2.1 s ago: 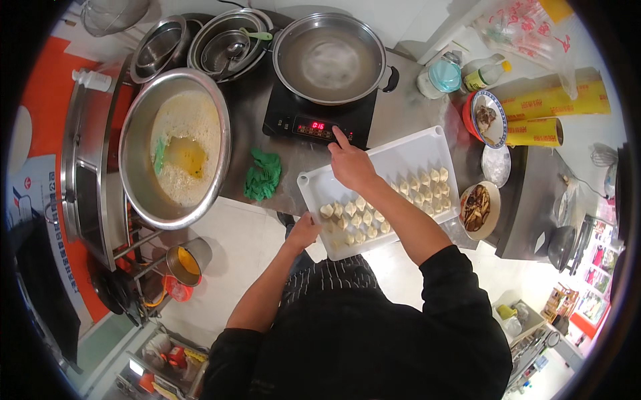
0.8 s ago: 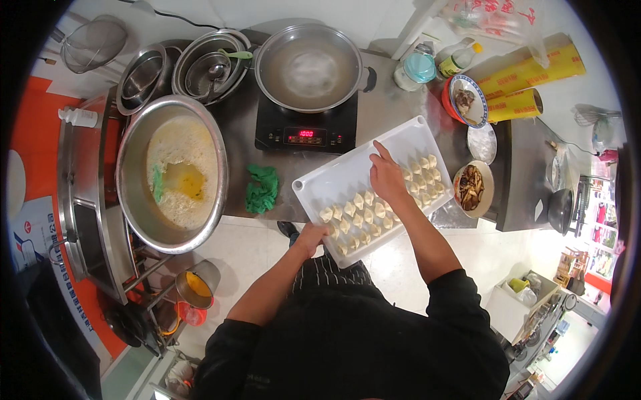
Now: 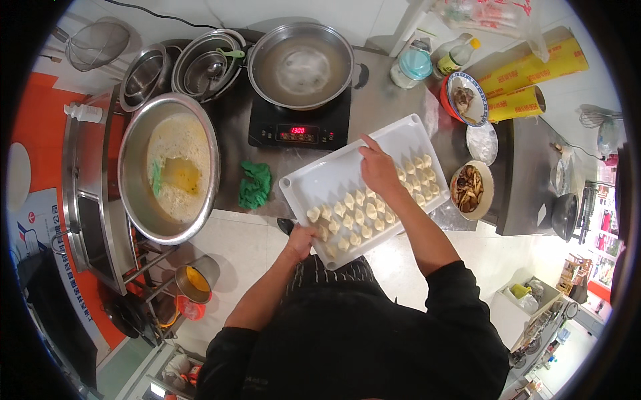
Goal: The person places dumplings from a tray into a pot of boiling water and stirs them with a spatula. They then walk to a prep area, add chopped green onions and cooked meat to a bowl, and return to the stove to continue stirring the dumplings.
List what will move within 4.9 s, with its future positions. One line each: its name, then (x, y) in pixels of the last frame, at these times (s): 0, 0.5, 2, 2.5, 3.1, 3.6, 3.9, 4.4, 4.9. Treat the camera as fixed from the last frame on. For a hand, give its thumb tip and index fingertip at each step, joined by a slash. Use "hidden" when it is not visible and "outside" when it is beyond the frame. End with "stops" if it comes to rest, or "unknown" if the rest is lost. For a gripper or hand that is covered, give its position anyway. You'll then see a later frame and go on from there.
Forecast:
white plastic tray: (366, 191) (337, 192) (353, 200) (363, 198) (361, 196) (359, 197) (360, 196) (362, 193) (364, 186)
green silicone spatula: (232, 53) (232, 53) (219, 58) (219, 45) (301, 88) (313, 84) (305, 47) (333, 72) (353, 126)
left hand: (318, 232)/(318, 218) (283, 240)/(288, 218) (303, 246)/(307, 230) (311, 239)/(312, 227) (308, 232)/(311, 218) (306, 233)/(307, 221) (306, 233)/(307, 221) (309, 221)/(310, 213) (300, 212)/(300, 204)
right hand: (366, 159)/(360, 152) (415, 166)/(415, 159) (227, 56)/(243, 47) (232, 38)/(233, 34) (347, 84)/(356, 96) (343, 89)/(344, 98) (346, 71)/(346, 66) (377, 103)/(376, 98) (386, 174)/(379, 184)

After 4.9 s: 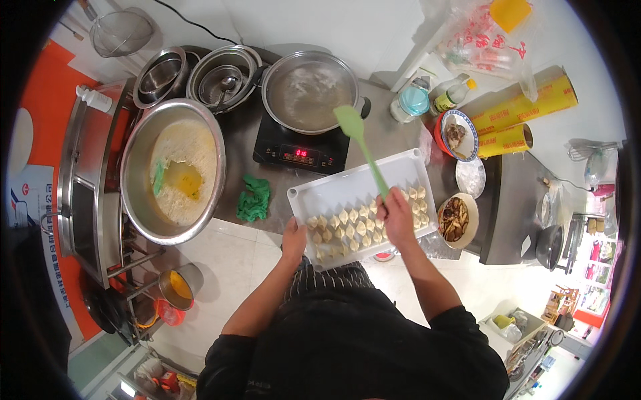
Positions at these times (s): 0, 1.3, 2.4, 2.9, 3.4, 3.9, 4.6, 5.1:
green silicone spatula: (365, 150) (285, 206) (279, 213) (272, 222) (273, 216) (268, 219) (265, 198) (250, 124)
handful of dumplings: (417, 193) (415, 197) (327, 112) (309, 101) hidden hidden hidden hidden
handful of dumplings: hidden (401, 198) (401, 198) (401, 198) (405, 193) (326, 112) hidden hidden
left hand: (303, 225)/(303, 218) (288, 239)/(289, 243) (287, 244)/(288, 247) (282, 249)/(284, 251) (280, 246)/(282, 248) (278, 249)/(281, 250) (264, 230)/(260, 226) (252, 167)/(242, 159)
right hand: (388, 194)/(382, 202) (411, 195)/(412, 194) (339, 116)/(339, 114) (404, 178)/(407, 175) (403, 196)/(404, 197) (327, 111)/(325, 108) (378, 215)/(376, 211) (392, 192)/(391, 190)

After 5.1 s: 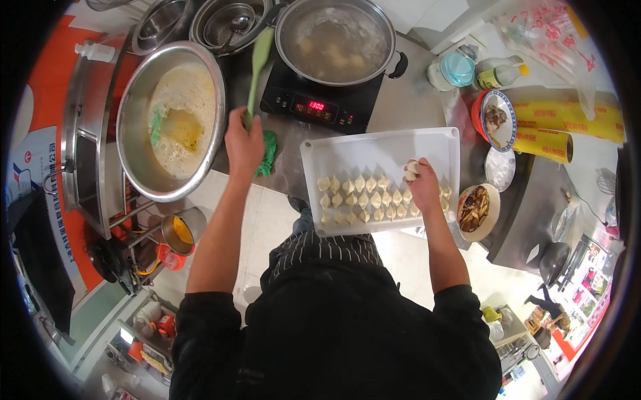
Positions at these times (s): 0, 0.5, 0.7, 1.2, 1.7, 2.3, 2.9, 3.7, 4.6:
green silicone spatula: (256, 70) (234, 40) stops
handful of dumplings: (412, 170) (383, 74) (351, 54) hidden hidden hidden hidden hidden hidden
handful of dumplings: (377, 183) (377, 183) (377, 183) (373, 181) (385, 152) hidden hidden hidden hidden
handful of dumplings: (329, 184) (329, 184) (329, 184) (329, 183) (336, 163) hidden hidden hidden hidden
handful of dumplings: hidden hidden hidden hidden (334, 198) (334, 198) (333, 196) (325, 44) hidden
handful of dumplings: hidden hidden hidden hidden (355, 184) (355, 184) (354, 186) (354, 40) hidden
left hand: (256, 119)/(245, 109) (235, 62)/(226, 51) (311, 160)/(322, 138) (326, 193)/(339, 184) (337, 164)/(336, 154) (336, 116)/(340, 94) (335, 208)/(340, 197) (326, 48)/(312, 34) (361, 205)/(367, 199)
right hand: (414, 166)/(413, 163) (378, 81)/(376, 74) (351, 59)/(348, 48) (372, 194)/(372, 188) (383, 150)/(383, 149) (367, 119)/(367, 109) (359, 202)/(352, 198) (353, 37)/(356, 37) (381, 211)/(380, 208)

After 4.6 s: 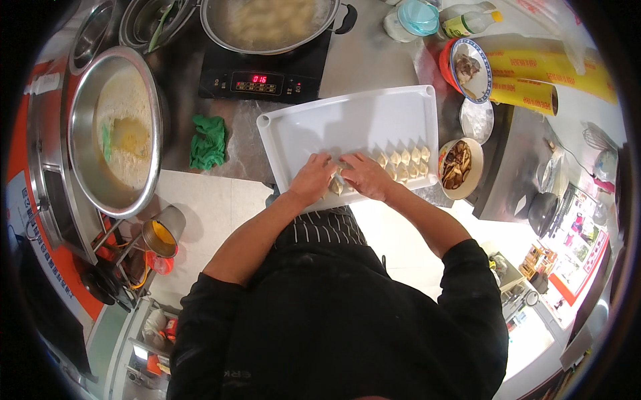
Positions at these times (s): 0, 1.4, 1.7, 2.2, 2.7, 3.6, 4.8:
handful of dumplings: (389, 159) (387, 161) (383, 158) (355, 146) (251, 25) hidden hidden
handful of dumplings: (416, 155) (417, 155) (415, 155) (379, 121) (291, 4) hidden hidden
handful of dumplings: (302, 195) (302, 195) (302, 195) (302, 195) (302, 195) (306, 186) (313, 168)
handful of dumplings: (420, 169) hidden hidden hidden hidden (427, 166) (296, 13)
left hand: (328, 177)/(333, 169) (381, 175)/(388, 166) (379, 171)/(386, 164) (353, 135)/(357, 130) (250, 6)/(253, 10) (315, 191)/(315, 171) (310, 175)/(310, 156)
right hand: (351, 180)/(348, 177) (399, 169)/(398, 165) (399, 163)/(398, 158) (389, 113)/(382, 108) outside (411, 159)/(415, 151) outside

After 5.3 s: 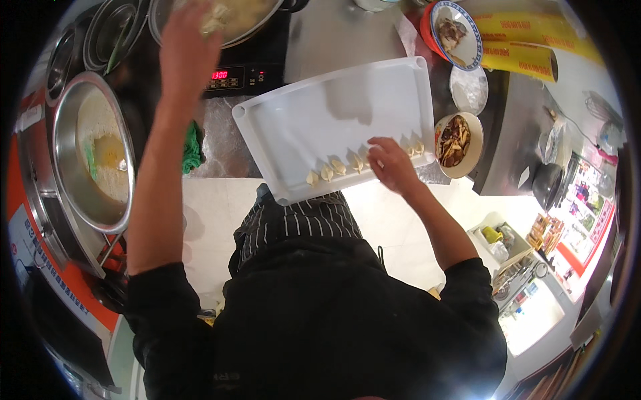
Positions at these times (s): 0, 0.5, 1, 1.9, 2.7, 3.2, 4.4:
handful of dumplings: (319, 176) (319, 171) (323, 172) (189, 11) hidden hidden hidden
handful of dumplings: (348, 165) (348, 164) (344, 160) outside hidden hidden hidden
handful of dumplings: hidden (376, 161) (376, 161) (376, 161) (389, 160) (399, 161) outside
handful of dumplings: (413, 148) (413, 148) (413, 148) hidden (408, 156) (399, 152) (316, 38)
left hand: (223, 32)/(215, 9) (328, 183)/(329, 171) (320, 179)/(326, 170) (196, 8)/(185, 1) (375, 169)/(385, 161) (365, 168)/(379, 163) outside
right hand: (370, 156)/(371, 152) (345, 179)/(338, 168) (350, 174)/(345, 169) outside (398, 165)/(401, 157) (388, 159)/(393, 151) (326, 10)/(310, 26)

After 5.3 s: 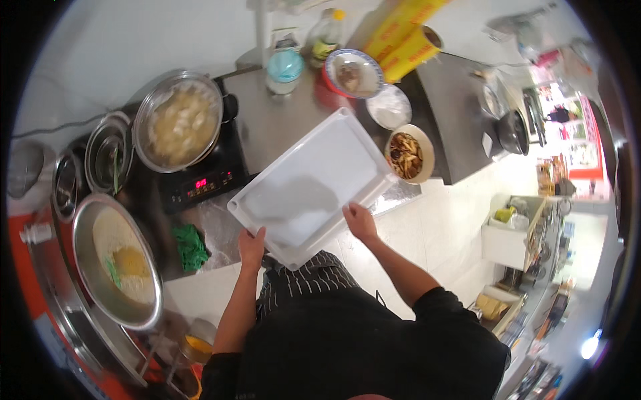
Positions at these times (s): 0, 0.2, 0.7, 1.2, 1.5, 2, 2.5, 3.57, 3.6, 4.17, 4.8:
white plastic tray: (311, 186) (311, 188) (368, 194) (460, 139) (460, 129) (464, 132) stops
green silicone spatula: (115, 170) (115, 170) (115, 170) (115, 170) (115, 170) (115, 170) (117, 164) (221, 119) (218, 122) (184, 99) (213, 130)
left hand: (261, 229)/(257, 233) (260, 234)/(258, 230) (297, 261)/(293, 245) (347, 237)/(343, 236) (267, 285)/(265, 286) (233, 306)/(234, 308) (218, 329)/(222, 328) (174, 169)/(180, 175) (175, 169)/(180, 175) (177, 168)/(185, 173) (181, 163)/(188, 168)
right hand: (343, 206)/(348, 211) (337, 220)/(337, 227) (348, 270)/(345, 258) (452, 188)/(447, 187) (460, 164)/(453, 161) (385, 187)/(383, 189) (128, 178)/(133, 175) (248, 114)/(256, 115) (244, 118)/(252, 120) (220, 103)/(223, 98) (240, 130)/(250, 131)

